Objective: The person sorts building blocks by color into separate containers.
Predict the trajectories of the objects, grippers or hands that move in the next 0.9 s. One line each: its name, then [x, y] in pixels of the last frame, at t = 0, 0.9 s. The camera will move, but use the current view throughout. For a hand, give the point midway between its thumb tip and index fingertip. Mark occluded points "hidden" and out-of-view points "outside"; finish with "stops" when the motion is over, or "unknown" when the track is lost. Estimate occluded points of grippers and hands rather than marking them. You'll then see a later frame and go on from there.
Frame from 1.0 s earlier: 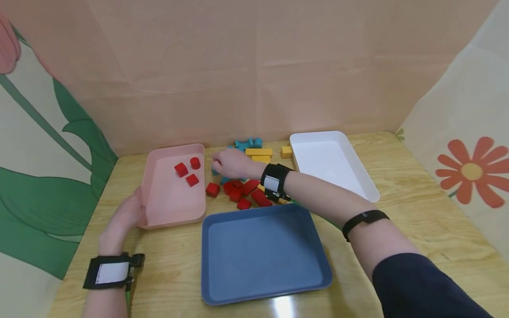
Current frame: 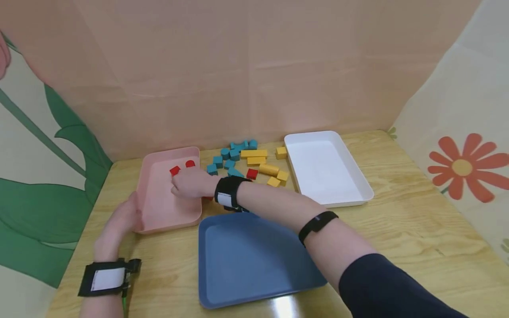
right hand: [189, 190] [163, 188]

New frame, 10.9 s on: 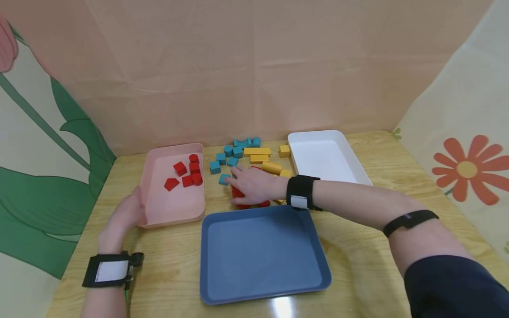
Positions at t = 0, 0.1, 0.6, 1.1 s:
red cube block: [237, 193] [237, 193] [232, 186] [229, 181]
right hand: [241, 192] [243, 193] [243, 189] [248, 183]

